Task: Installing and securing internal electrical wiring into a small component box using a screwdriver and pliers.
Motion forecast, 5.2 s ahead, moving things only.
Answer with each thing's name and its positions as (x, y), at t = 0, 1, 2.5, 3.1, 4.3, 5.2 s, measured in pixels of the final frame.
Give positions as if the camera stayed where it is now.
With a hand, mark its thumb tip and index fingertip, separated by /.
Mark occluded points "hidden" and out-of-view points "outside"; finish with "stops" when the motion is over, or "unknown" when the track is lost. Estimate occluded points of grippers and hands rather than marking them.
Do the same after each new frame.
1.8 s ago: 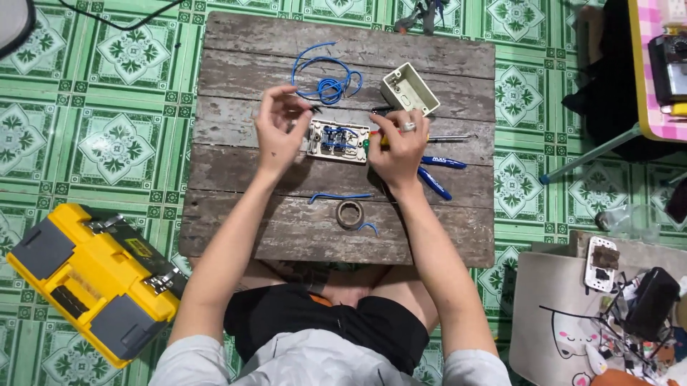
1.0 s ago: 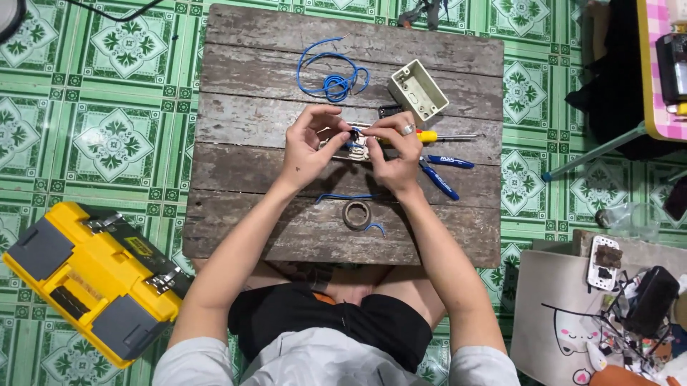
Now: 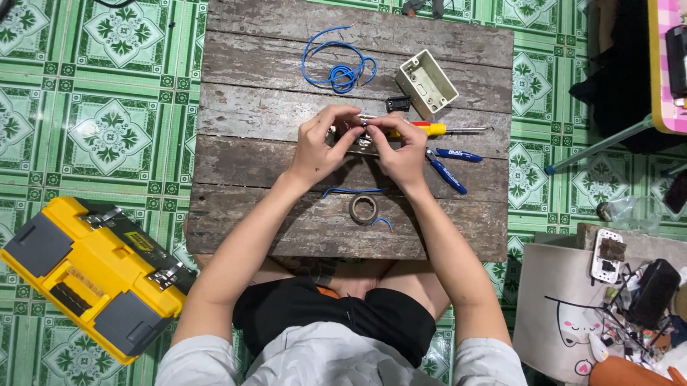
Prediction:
yellow and red screwdriver: (432, 129) (432, 129) (432, 129) (432, 129) (484, 110) (471, 122)
left hand: (363, 126)/(361, 111) (372, 129)/(370, 113) (343, 99)/(344, 76) (362, 149)/(364, 112) (363, 147)/(369, 116) (360, 149)/(363, 106)
right hand: (369, 126)/(367, 124) (374, 135)/(389, 104) (573, 117)/(584, 109) (433, 147)/(429, 134) (461, 109)/(496, 84) (476, 102)/(514, 105)

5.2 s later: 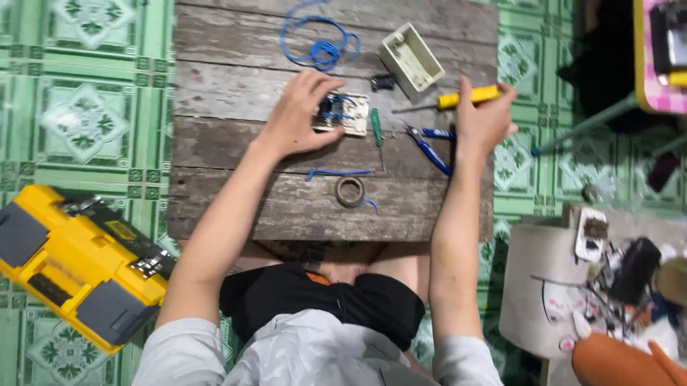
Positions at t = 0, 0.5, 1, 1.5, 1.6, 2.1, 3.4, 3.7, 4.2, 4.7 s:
white switch plate with blue wires: (340, 114) (341, 115) (342, 113) (345, 102) (341, 99) (349, 97) (356, 98) (350, 101) (347, 108) (351, 110)
black switch module: (382, 83) (382, 83) (381, 88) (376, 99) (371, 106) (378, 102) (371, 102) (402, 90) (390, 101) (384, 106)
left hand: (342, 129)/(344, 83) (345, 131)/(346, 77) (345, 136)/(348, 82) (344, 110)/(346, 95) (333, 111)/(344, 93) (347, 110)/(349, 111) (348, 110)/(350, 100) (352, 115)/(343, 86) (350, 118)/(349, 83) (343, 96)/(344, 92)
right hand: (462, 79)/(499, 82) (395, 107)/(389, 96) (385, 96)/(382, 80) (374, 106)/(376, 94) (364, 111)/(372, 102) (368, 105)/(390, 89) (369, 111)/(384, 91) (401, 101)/(406, 74) (385, 104)/(387, 87) (433, 92)/(427, 79)

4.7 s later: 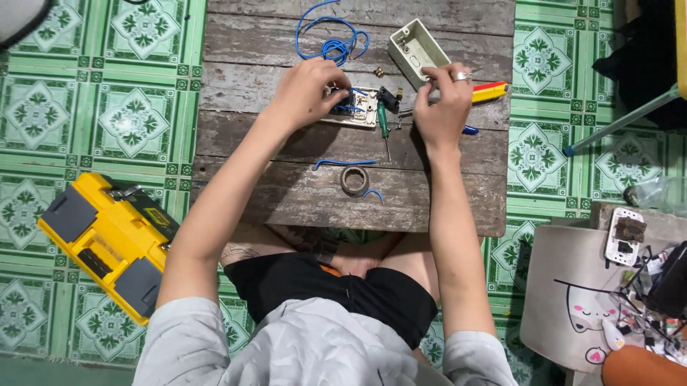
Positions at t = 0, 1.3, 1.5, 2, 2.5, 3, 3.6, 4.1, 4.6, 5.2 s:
white switch plate with blue wires: (349, 106) (348, 106) (349, 106) (344, 118) (347, 116) (325, 78) (330, 104) (327, 112) stops
yellow and red screwdriver: (479, 93) (479, 93) (457, 99) (458, 110) (461, 104) (433, 93) stops
small green screwdriver: (383, 123) (383, 123) (383, 123) (383, 123) (383, 123) (383, 123) (414, 108) (403, 116) (361, 119) (361, 125)
left hand: (342, 93)/(342, 89) (341, 93)/(343, 84) (343, 94)/(340, 88) (344, 101)/(339, 103) (349, 140)/(356, 94) (340, 113)/(320, 52) (339, 108)/(331, 73) (330, 101)/(334, 75) (330, 95)/(336, 79) (322, 98)/(336, 82)
right hand: (431, 86)/(423, 73) (435, 93)/(427, 87) (463, 85)/(452, 73) (477, 93)/(493, 90) (487, 87)/(507, 80) (417, 92)/(425, 114) (433, 98)/(422, 99) (408, 122)/(426, 110) (370, 130)/(371, 122) (365, 129)/(370, 121)

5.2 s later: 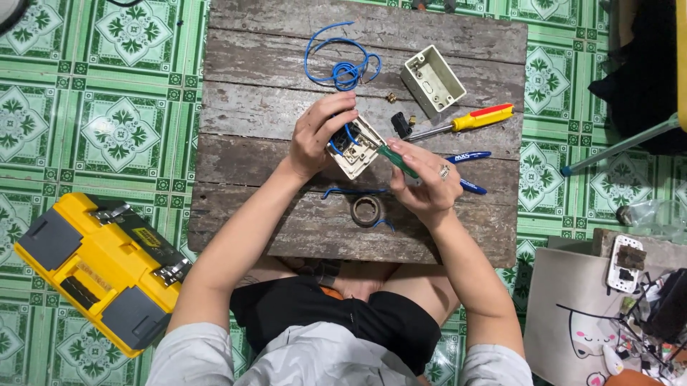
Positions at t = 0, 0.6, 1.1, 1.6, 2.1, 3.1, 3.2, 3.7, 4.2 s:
small green screwdriver: (392, 158) (386, 154) (393, 152) (391, 150) (391, 149) (397, 149) (398, 150) (405, 167) (406, 164)
left hand: (348, 125)/(362, 108) (353, 129)/(362, 110) (350, 126)/(365, 106) (356, 128)/(364, 109) (354, 123)/(357, 112) (351, 128)/(358, 117) (349, 129)/(358, 117) (350, 137)/(354, 123) (353, 141)/(357, 127)
right hand: (392, 159)/(399, 153) (385, 157)/(385, 132) (406, 139)/(415, 109) (404, 139)/(417, 108) (400, 141)/(424, 102) (400, 142)/(414, 112) (400, 146)/(416, 116) (399, 166)/(419, 148) (397, 166)/(409, 149)

